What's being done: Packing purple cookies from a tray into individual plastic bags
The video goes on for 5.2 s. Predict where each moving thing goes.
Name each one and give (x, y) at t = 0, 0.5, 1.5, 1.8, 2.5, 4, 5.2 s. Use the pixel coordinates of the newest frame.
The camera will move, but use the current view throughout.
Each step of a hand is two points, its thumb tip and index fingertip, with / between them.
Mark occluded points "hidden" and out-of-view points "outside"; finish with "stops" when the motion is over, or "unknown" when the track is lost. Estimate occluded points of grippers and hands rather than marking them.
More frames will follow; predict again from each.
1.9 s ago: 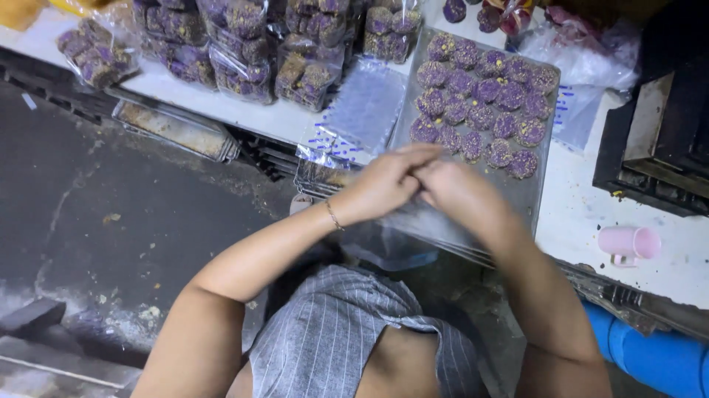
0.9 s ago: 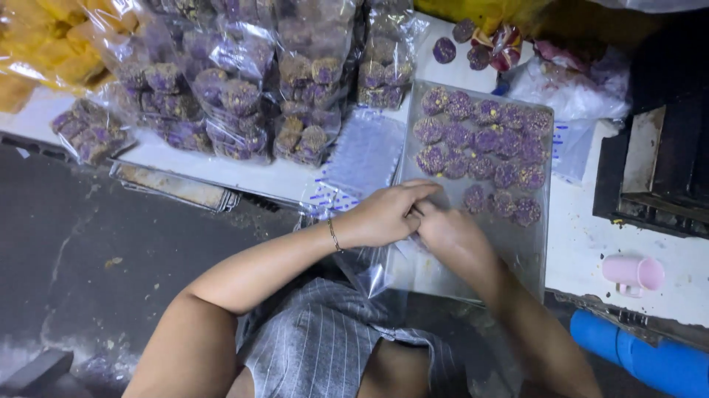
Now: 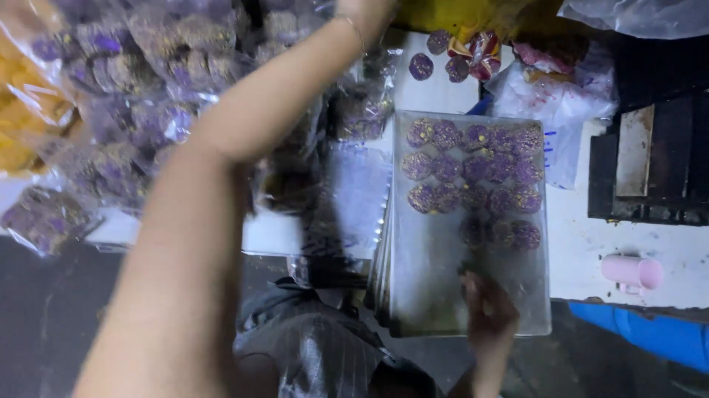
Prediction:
clear plastic bag: hidden (428, 300) (374, 296) (379, 284) (395, 306) (421, 321) (452, 309)
stack of purple cookies: (515, 234) (515, 234) (500, 230) (523, 215) (516, 248) hidden (443, 309)
left hand: (422, 40)/(417, 37) (431, 302)/(430, 303) (348, 284)/(361, 282) (350, 266)/(365, 268) (370, 267)/(386, 268) (423, 288)/(458, 271) (431, 306)/(451, 264)
right hand: (470, 284)/(468, 278) (430, 284)/(434, 282) (476, 242)/(496, 227) (509, 234)/(529, 223) (512, 250)/(530, 244) (427, 286)/(413, 270) (479, 231)/(481, 195)

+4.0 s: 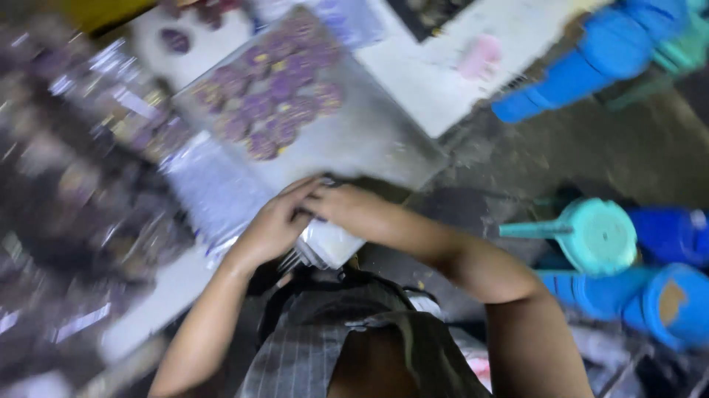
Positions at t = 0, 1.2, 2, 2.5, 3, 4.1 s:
clear plastic bag: (327, 238) (324, 211) (261, 154) hidden hidden hidden
clear plastic bag: hidden hidden hidden hidden (255, 233) (270, 253)
left hand: (305, 214)/(322, 177) (303, 223)/(293, 178) (230, 140)/(231, 137) (135, 111)/(163, 112) (244, 207)/(243, 214) (228, 235)/(235, 239)
right hand: (325, 207)/(303, 205) (321, 131)/(296, 101) (262, 137)/(255, 136) (385, 165)/(380, 161) (251, 217)/(236, 209) (282, 214)/(294, 216)

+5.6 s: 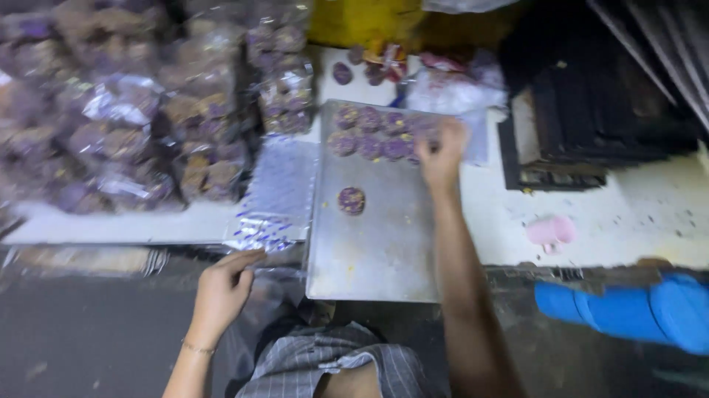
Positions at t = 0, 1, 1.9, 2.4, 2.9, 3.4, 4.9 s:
clear plastic bag: (266, 290) (273, 254) (330, 247) (338, 242) (340, 234) (315, 233) (342, 258)
stack of purple cookies: (427, 144) (370, 188) (350, 215) (343, 228) (348, 227) (335, 212) (362, 232)
pair of purple cookies: (358, 118) (358, 118) (358, 118) (352, 116) (437, 182) (366, 256) (431, 204)
left hand: (246, 269)/(267, 254) (298, 223)/(322, 218) (362, 242)/(376, 227) (325, 212)/(340, 194) (326, 201)/(349, 204) (349, 187)/(352, 188) (342, 220)/(363, 205)
right hand: (419, 140)/(431, 122) (355, 206)/(380, 173) (371, 229)/(364, 227) (355, 117)/(341, 104) (431, 188)/(464, 160) (366, 268)/(347, 238) (415, 222)/(435, 196)

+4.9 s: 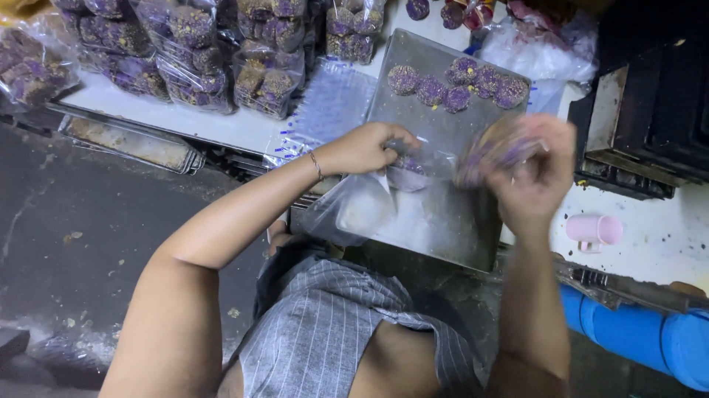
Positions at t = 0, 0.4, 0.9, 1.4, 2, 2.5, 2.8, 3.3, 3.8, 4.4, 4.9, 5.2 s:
clear plastic bag: (382, 193) (374, 180) (353, 121) outside hidden hidden hidden hidden hidden hidden hidden hidden
clear plastic bag: hidden hidden hidden hidden (136, 76) (334, 158) (373, 199) (328, 191) (314, 173) (324, 143) (329, 184) (351, 207)
pair of purple cookies: (496, 153) (397, 150) hidden hidden hidden hidden hidden hidden hidden hidden hidden hidden
purple cookie: (403, 80) (403, 80) (403, 80) (403, 80) (403, 80) (403, 80) (403, 80) (404, 75) (398, 123) (398, 123) hidden hidden
stack of purple cookies: (500, 87) (500, 87) (500, 87) (500, 87) (500, 87) (500, 87) (500, 87) (500, 87) (498, 90) (498, 69) (406, 109) (396, 138)
left hand: (392, 155)/(416, 145) (390, 149)/(415, 126) (346, 99)/(351, 98) outside (102, 69)/(117, 73) (336, 126)/(342, 132) (362, 148)/(346, 165) (314, 169)/(332, 165) (292, 151)/(312, 149) (295, 127)/(323, 127) (334, 156)/(353, 160) (363, 159)/(381, 152)
right hand: (477, 165)/(509, 140) (398, 161)/(387, 143) (379, 115)/(372, 106) outside outside (344, 146)/(353, 132) (398, 172)/(409, 184) (399, 90)/(396, 67) (500, 105)/(502, 82) (475, 83)/(499, 59) (399, 128)/(415, 90) (385, 153)/(407, 109)

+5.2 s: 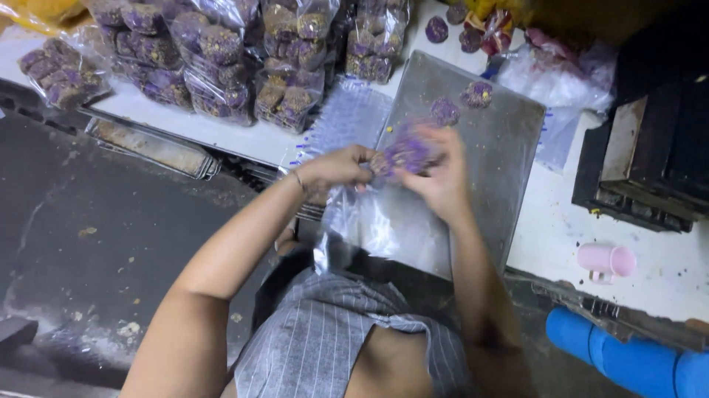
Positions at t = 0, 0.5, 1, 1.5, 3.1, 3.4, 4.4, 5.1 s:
clear plastic bag: (357, 221) (386, 220) (385, 172) (378, 163) hidden hidden hidden hidden
metal baking tray: (454, 168) (454, 168) (454, 168) (454, 168) (454, 168) (454, 168) outside hidden
purple cookie: (477, 94) (477, 94) (480, 76) (456, 82) hidden hidden hidden hidden
left hand: (372, 175)/(390, 169) (410, 176)/(444, 147) (389, 151)/(422, 126) (395, 137)/(430, 118) (205, 69)/(216, 75) (299, 121)/(319, 127) (607, 209)/(625, 212) (408, 248)/(407, 245)
right hand: (394, 170)/(418, 129) (411, 175)/(406, 178) (464, 79)/(476, 67) (442, 91)/(463, 67) outside (422, 220)/(416, 218) outside (473, 234)/(476, 206)

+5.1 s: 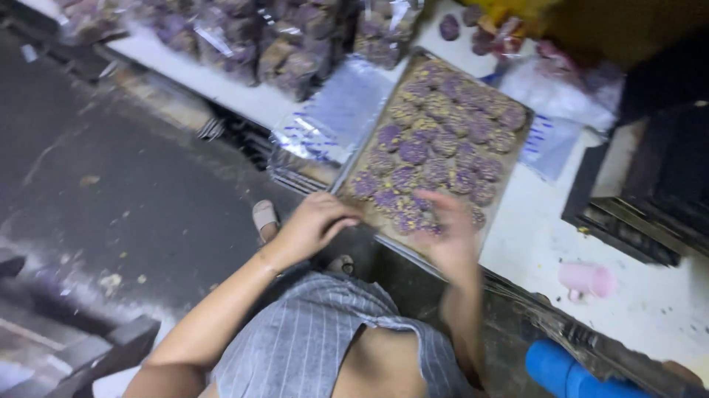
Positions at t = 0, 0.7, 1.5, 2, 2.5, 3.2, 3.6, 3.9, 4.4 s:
clear plastic bag: hidden (276, 197) (315, 227) (323, 257) (319, 253) (289, 229) (327, 246) (347, 254) (323, 237)
stack of purple crumb-topped cookies: hidden hidden (457, 245) (441, 223) (420, 220) (417, 228) (424, 227) (431, 242) (362, 188)
left hand: (356, 224)/(357, 222) (266, 170)/(271, 173) (299, 197)/(308, 201) (299, 234)/(309, 233) (296, 230)/(308, 229) (317, 209)/(328, 220) (377, 227)/(378, 232) (374, 226)/(381, 231) (299, 223)/(314, 220)
right hand: (428, 227)/(436, 203) (359, 204)/(354, 175) (452, 256)/(458, 241) (426, 240)/(442, 217) (395, 230)/(419, 212) (411, 240)/(423, 217) (408, 236)/(428, 220) (423, 243)/(448, 235) (342, 201)/(369, 175)

